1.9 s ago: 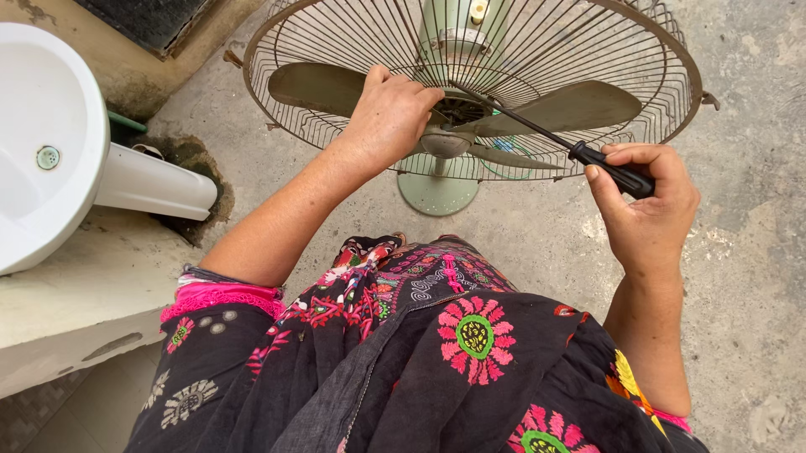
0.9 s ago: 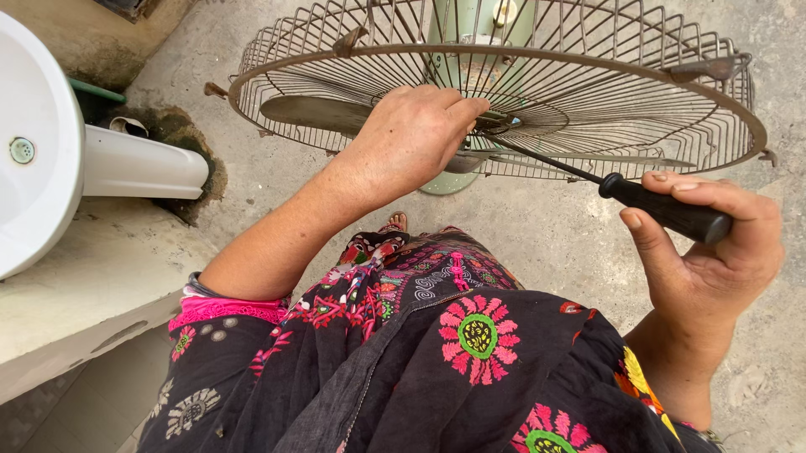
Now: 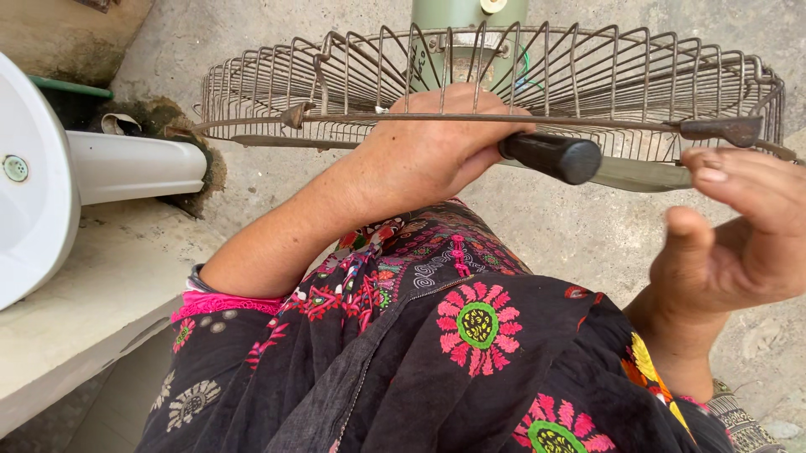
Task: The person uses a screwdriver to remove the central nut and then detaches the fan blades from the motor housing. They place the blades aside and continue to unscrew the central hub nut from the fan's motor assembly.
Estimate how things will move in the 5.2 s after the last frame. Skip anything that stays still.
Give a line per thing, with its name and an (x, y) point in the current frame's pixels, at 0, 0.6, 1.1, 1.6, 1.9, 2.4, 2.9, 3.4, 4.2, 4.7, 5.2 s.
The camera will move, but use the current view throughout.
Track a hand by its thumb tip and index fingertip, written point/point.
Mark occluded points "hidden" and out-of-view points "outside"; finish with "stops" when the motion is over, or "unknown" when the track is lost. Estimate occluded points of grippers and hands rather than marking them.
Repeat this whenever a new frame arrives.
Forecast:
black-handled screwdriver: (523, 148) (499, 155) (364, 268) (375, 430) (482, 165) (459, 116) (461, 127) (450, 140) (495, 152) (510, 142) (513, 148)
green four-blade fan propeller: (460, 157) (449, 160) (436, 190) (436, 190) (436, 190) (432, 182) (442, 171) (445, 167) (455, 162) (456, 159) (448, 165)
left hand: (501, 154)/(534, 114) (465, 155)/(510, 117) (336, 218)/(361, 192) (410, 329)/(431, 323) (473, 178)/(491, 141) (472, 151)/(453, 123) (462, 144)/(472, 112) (485, 158)/(476, 114) (499, 166)/(496, 136) (511, 168)/(504, 127) (510, 170)/(504, 134)
right hand: (649, 180)/(700, 169) (648, 233)/(655, 216) (538, 191)/(544, 168) (736, 261)/(756, 229) (666, 188)/(700, 180) (649, 191)/(671, 159) (693, 187)/(688, 171) (702, 190)/(693, 172) (705, 183)/(694, 178) (706, 175)/(698, 171) (696, 157)/(704, 146)

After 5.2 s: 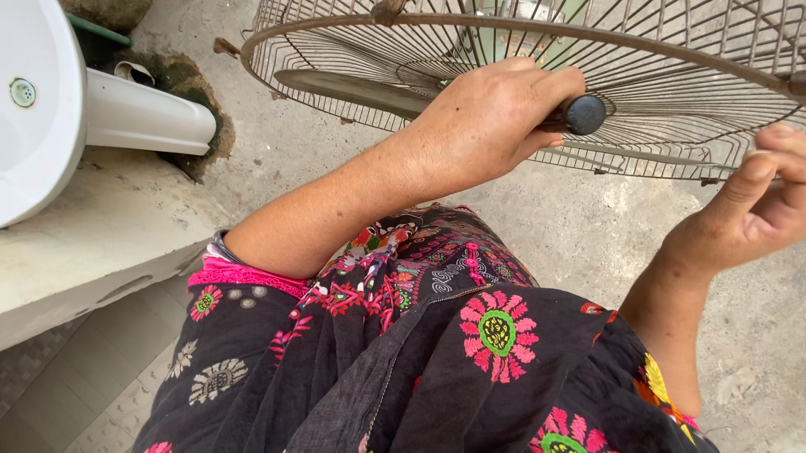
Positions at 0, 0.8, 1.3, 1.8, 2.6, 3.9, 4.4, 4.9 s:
black-handled screwdriver: (573, 116) (578, 126) (579, 130) (573, 119) (584, 111) (592, 101) (593, 105) (590, 93)
left hand: (562, 141)/(568, 97) (581, 155)/(586, 109) (577, 153)/(592, 109) (577, 153)/(603, 89) (598, 141)/(605, 90) (612, 130)/(631, 58) (606, 125)/outside (589, 118)/(630, 4)
right hand: (759, 147)/(763, 142) (567, 155)/(593, 110) (591, 146)/(600, 104) (612, 147)/(634, 104) (602, 148)/(642, 111) (635, 132)/(660, 93) (610, 125)/(640, 93) (601, 109)/(633, 74)

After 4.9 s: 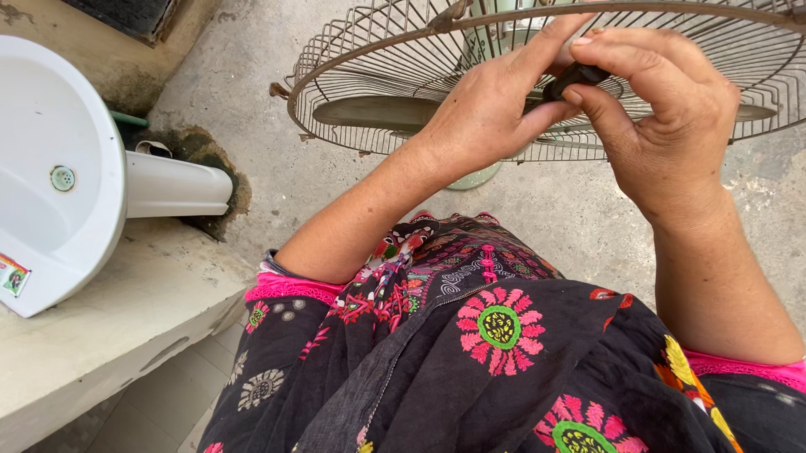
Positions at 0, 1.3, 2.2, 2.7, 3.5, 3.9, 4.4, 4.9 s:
black-handled screwdriver: (560, 87) (557, 83) (550, 84) (547, 82) (547, 105) (554, 119) (516, 131) (580, 136)
green four-blade fan propeller: (485, 126) (485, 126) (485, 126) (485, 126) (485, 126) (485, 126) (485, 126) (505, 144)
left hand: (566, 110)/(576, 6) (553, 110)/(589, 10) (544, 108)/(566, 9) (546, 104)/(584, 26) (563, 121)/(595, 66) (577, 130)/(601, 86) (546, 123)/(540, 78) (615, 177)/(637, 103)
right hand: (574, 98)/(593, 62) (563, 102)/(594, 64) (546, 113)/(566, 48) (546, 101)/(577, 57) (612, 111)/(606, 99) (617, 117)/(606, 109) (518, 156)/(537, 106) (557, 153)/(579, 126)

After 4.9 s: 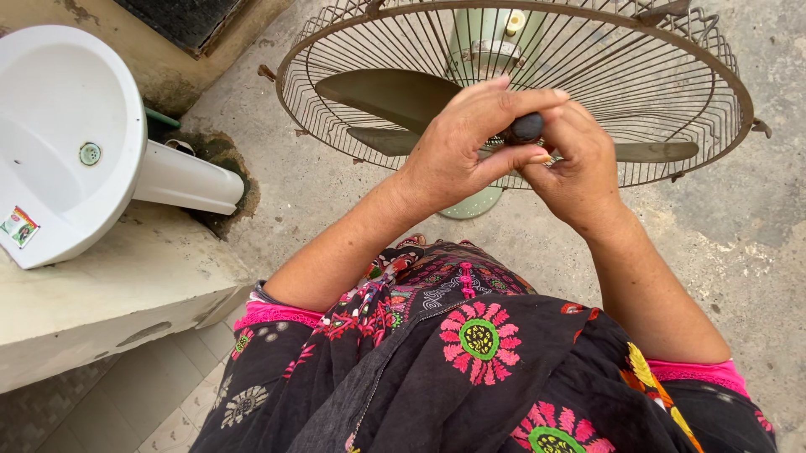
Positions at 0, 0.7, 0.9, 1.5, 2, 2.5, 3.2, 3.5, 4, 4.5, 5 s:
black-handled screwdriver: (519, 130) (561, 98) (563, 98) (551, 96) (555, 89) (483, 122) (503, 119) (501, 138) (495, 138) (496, 141) (509, 146)
left hand: (540, 161)/(549, 92) (425, 94)/(414, 83) (423, 92)/(412, 81) (409, 91)/(400, 83) (397, 92)/(386, 82) (434, 96)/(422, 84) (387, 154)/(381, 156) (421, 163)/(411, 127) (456, 154)/(453, 123) (455, 152)/(455, 131) (458, 152)/(457, 132)
right hand: (508, 151)/(525, 128) (549, 105)/(565, 89) (549, 94)/(567, 83) (533, 101)/(542, 87) (539, 82)/(546, 80) (468, 140)/(480, 131) (480, 136)/(497, 136) (484, 147)/(494, 139) (487, 143)/(497, 142) (494, 147)/(503, 150) (495, 150)/(503, 142)

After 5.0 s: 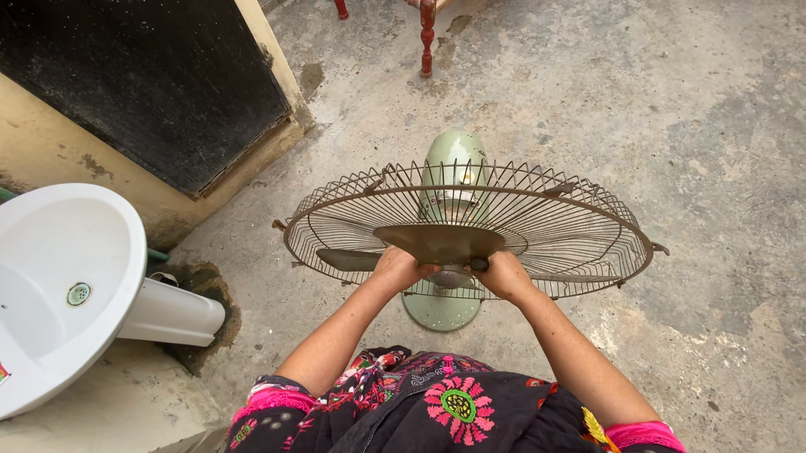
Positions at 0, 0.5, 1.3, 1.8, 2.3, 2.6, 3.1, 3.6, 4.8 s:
black-handled screwdriver: (479, 264) (462, 267) (458, 287) (491, 299) (615, 320) (542, 316) (518, 328) (490, 357) outside
green four-blade fan propeller: (448, 272) (449, 277) (442, 311) (437, 313) (441, 301) (446, 298) (455, 310) (430, 324) outside
left hand: (436, 272)/(433, 255) (433, 273)/(431, 254) (425, 306)/(423, 285) (421, 305)/(416, 292) (414, 295)/(411, 284) (418, 294)/(414, 282) (425, 303)/(422, 291) (396, 311)/(398, 299) outside
right hand: (467, 268)/(473, 261) (462, 268)/(468, 266) (449, 298)/(459, 289) (461, 292)/(464, 264) (580, 310)/(576, 307) (519, 300)/(522, 279) (514, 304)/(511, 300) (498, 332)/(496, 321) outside

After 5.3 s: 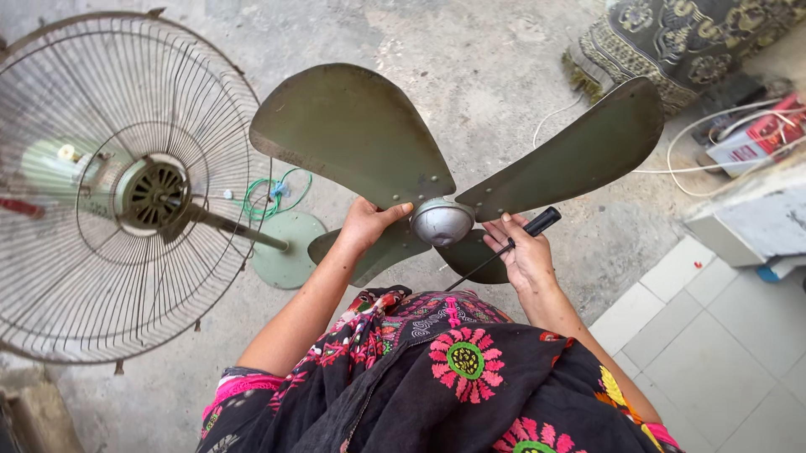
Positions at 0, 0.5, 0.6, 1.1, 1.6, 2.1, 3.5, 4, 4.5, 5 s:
black-handled screwdriver: (510, 245) (534, 298) (541, 313) (602, 422) outside outside outside outside outside outside
green four-blade fan propeller: (442, 221) (478, 246) (491, 256) (573, 344) outside outside outside outside outside outside
left hand: (409, 208)/(407, 201) (454, 219)/(455, 214) (470, 228)/(472, 222) (568, 308)/(570, 300) (700, 450)/(697, 437) outside outside outside outside outside
right hand: (508, 218)/(503, 216) (546, 271)/(541, 267) (560, 288)/(555, 283) (634, 409)/(626, 399) outside outside outside outside outside outside

